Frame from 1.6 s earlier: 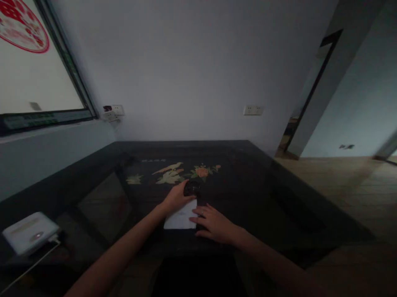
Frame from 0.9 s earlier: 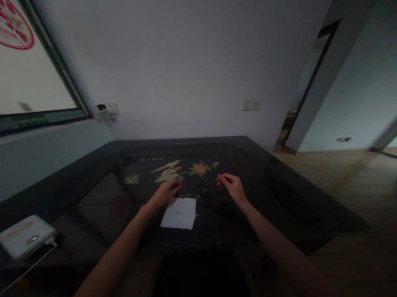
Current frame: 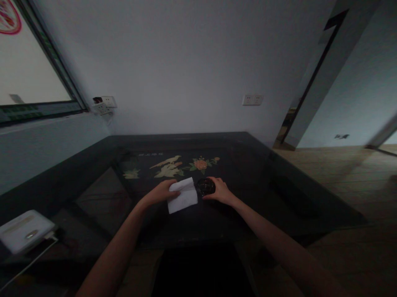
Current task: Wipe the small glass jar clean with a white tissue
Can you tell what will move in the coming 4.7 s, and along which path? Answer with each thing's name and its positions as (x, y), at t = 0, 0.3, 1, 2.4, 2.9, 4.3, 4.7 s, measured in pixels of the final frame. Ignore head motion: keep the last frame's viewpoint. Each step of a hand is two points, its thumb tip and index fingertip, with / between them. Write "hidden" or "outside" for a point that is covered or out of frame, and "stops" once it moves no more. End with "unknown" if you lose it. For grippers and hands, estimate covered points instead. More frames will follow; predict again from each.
small glass jar: (206, 186) (208, 186) (203, 188) (199, 187) (195, 183) stops
white tissue: (182, 195) (179, 182) (199, 200) (212, 179) (220, 170) (202, 181) (200, 184)
left hand: (179, 193)/(180, 190) (174, 182)/(174, 181) (197, 196)/(199, 180) (206, 201)/(196, 176) (203, 194)/(193, 172) stops
right hand: (203, 200)/(206, 179) (204, 198)/(207, 177) (200, 204)/(203, 174) (217, 176)/(215, 171) (226, 170)/(222, 165) (205, 194)/(195, 188) (204, 197)/(195, 195)

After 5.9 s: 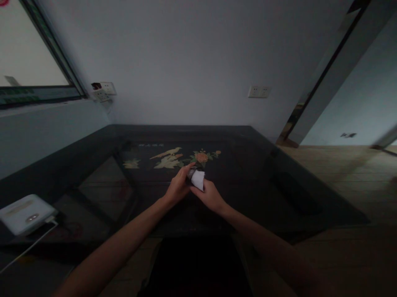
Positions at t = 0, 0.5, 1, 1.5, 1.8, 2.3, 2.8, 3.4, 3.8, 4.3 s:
right hand: (191, 187)/(189, 181) (184, 190)/(184, 179) (187, 189)/(188, 180) (178, 188)/(181, 174) (188, 199)/(189, 182) (183, 188)/(185, 169) (187, 197)/(188, 181) (184, 185)/(186, 171) (188, 193)/(188, 182) (196, 186)/(190, 181)

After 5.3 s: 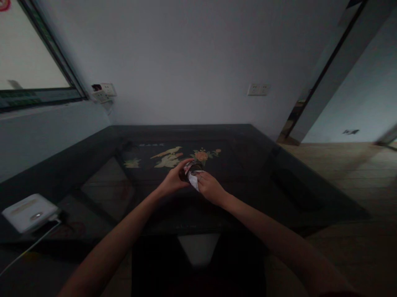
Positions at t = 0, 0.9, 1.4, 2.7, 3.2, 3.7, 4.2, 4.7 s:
white tissue: (194, 179) (202, 175) (194, 177) (195, 173) (192, 174) (189, 174) (190, 174) (193, 175)
left hand: (194, 185)/(193, 160) (193, 174)/(199, 165) (186, 166)/(193, 166) (184, 164)/(190, 164) (184, 166)/(190, 164) (180, 162)/(188, 161) (183, 163)/(188, 165) (183, 162)/(189, 165)
right hand: (195, 184)/(191, 182) (194, 184)/(190, 170) (193, 184)/(189, 176) (194, 180)/(189, 173) (181, 188)/(182, 176) (186, 185)/(182, 177) (190, 182)/(185, 173) (194, 179)/(187, 174)

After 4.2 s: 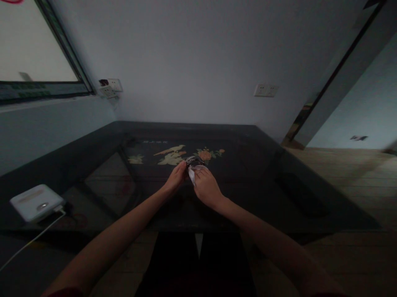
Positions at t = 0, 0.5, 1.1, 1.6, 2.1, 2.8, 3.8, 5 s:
right hand: (193, 181)/(189, 172) (197, 178)/(191, 173) (198, 176)/(196, 175) (188, 179)/(185, 169) (177, 178)/(181, 165) (185, 182)/(185, 170) (195, 178)/(191, 171) (196, 178)/(191, 175)

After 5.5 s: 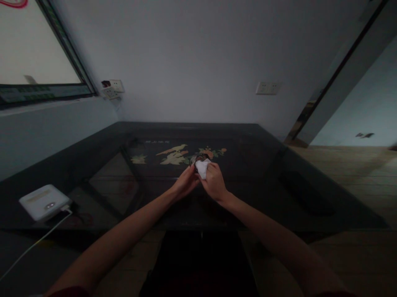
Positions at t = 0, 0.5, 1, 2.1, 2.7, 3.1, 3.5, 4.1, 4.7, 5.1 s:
left hand: (195, 166)/(201, 163) (191, 161)/(199, 161) (194, 164)/(197, 160) (193, 165)/(196, 166) (190, 162)/(197, 162) (192, 164)/(195, 165) (188, 160)/(194, 161) (189, 158)/(201, 162) (192, 162)/(194, 160) (192, 161)/(196, 161)
right hand: (199, 173)/(197, 172) (200, 174)/(197, 173) (193, 176)/(190, 162) (192, 181)/(191, 176) (198, 178)/(194, 174) (193, 181)/(191, 174) (193, 176)/(191, 174) (199, 174)/(198, 175) (190, 178)/(194, 169) (197, 176)/(196, 164)

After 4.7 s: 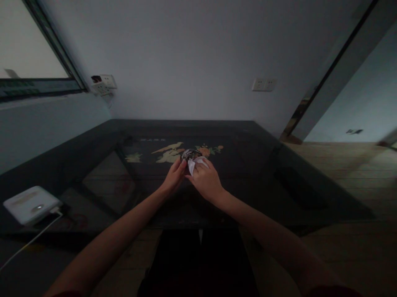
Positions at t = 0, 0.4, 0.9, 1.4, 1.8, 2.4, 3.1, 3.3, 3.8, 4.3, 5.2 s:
right hand: (186, 176)/(190, 167) (193, 174)/(192, 161) (186, 186)/(185, 171) (194, 178)/(192, 170) (189, 182)/(186, 166) (191, 175)/(190, 163) (192, 177)/(190, 164) (192, 176)/(191, 163) (188, 184)/(186, 172) (193, 174)/(190, 164) (187, 180)/(185, 168)

